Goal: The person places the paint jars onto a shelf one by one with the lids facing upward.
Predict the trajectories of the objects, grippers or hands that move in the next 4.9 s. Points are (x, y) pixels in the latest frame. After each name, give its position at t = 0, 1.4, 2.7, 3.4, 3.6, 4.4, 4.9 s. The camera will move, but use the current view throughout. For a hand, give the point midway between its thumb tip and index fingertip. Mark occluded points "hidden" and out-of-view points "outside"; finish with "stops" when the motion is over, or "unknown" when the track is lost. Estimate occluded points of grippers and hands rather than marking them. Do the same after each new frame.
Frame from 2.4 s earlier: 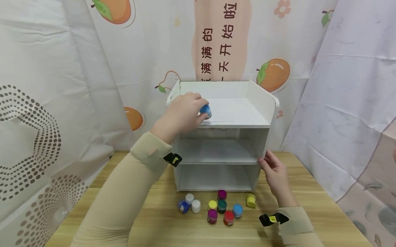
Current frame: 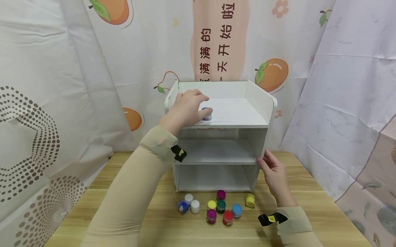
left hand: (214, 105) (198, 158) (189, 179) (181, 193) (181, 197) (182, 209) (183, 209)

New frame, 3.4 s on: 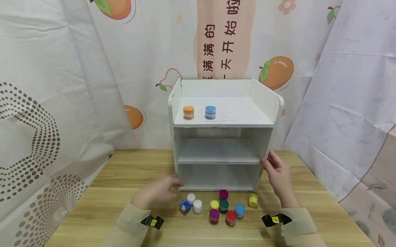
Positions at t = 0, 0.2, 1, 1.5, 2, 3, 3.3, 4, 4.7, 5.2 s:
dark blue paint jar: (185, 207) (185, 207) (185, 206) (186, 207) (186, 207) (176, 194) (174, 196) stops
left hand: (184, 193) (184, 197) (185, 209) (186, 209) (185, 210) (179, 197) (177, 199) (179, 200) stops

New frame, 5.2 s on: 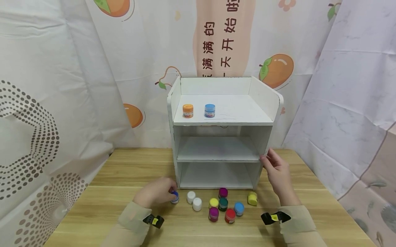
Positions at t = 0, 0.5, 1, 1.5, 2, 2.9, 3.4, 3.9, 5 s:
dark blue paint jar: (174, 197) (175, 197) (175, 197) (175, 194) (180, 184) (192, 180) (204, 158) (215, 134) (234, 111)
left hand: (179, 199) (180, 196) (180, 201) (181, 199) (185, 188) (198, 181) (209, 159) (222, 134) (238, 110)

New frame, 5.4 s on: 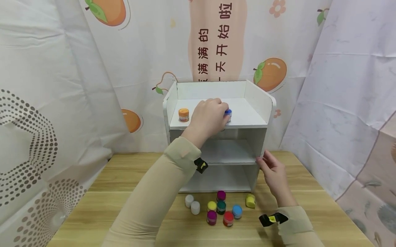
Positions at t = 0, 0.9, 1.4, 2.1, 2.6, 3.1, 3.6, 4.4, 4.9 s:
left hand: (231, 113) (230, 111) (232, 111) (223, 111) (200, 131) (192, 155) (188, 168) (194, 184) (194, 197)

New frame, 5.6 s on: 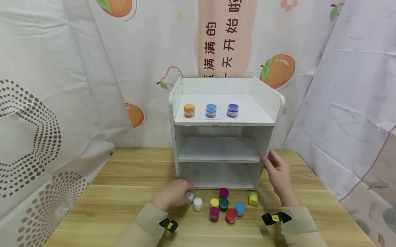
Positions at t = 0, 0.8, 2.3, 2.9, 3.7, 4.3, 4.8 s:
white paint jar: (189, 197) (182, 197) (183, 197) (183, 197) (185, 185) (191, 179) (209, 167)
left hand: (194, 199) (186, 197) (187, 197) (186, 200) (189, 188) (195, 180) (214, 168)

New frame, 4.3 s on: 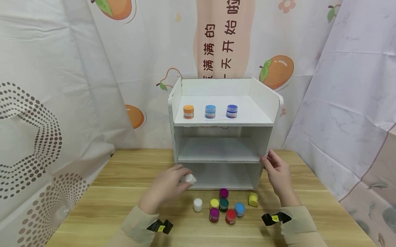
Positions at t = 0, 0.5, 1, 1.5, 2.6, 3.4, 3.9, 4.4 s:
white paint jar: (191, 180) (208, 167) (220, 148) (234, 128) (255, 111) stops
left hand: (195, 181) (214, 168) (225, 150) (239, 127) (259, 110) (258, 109) stops

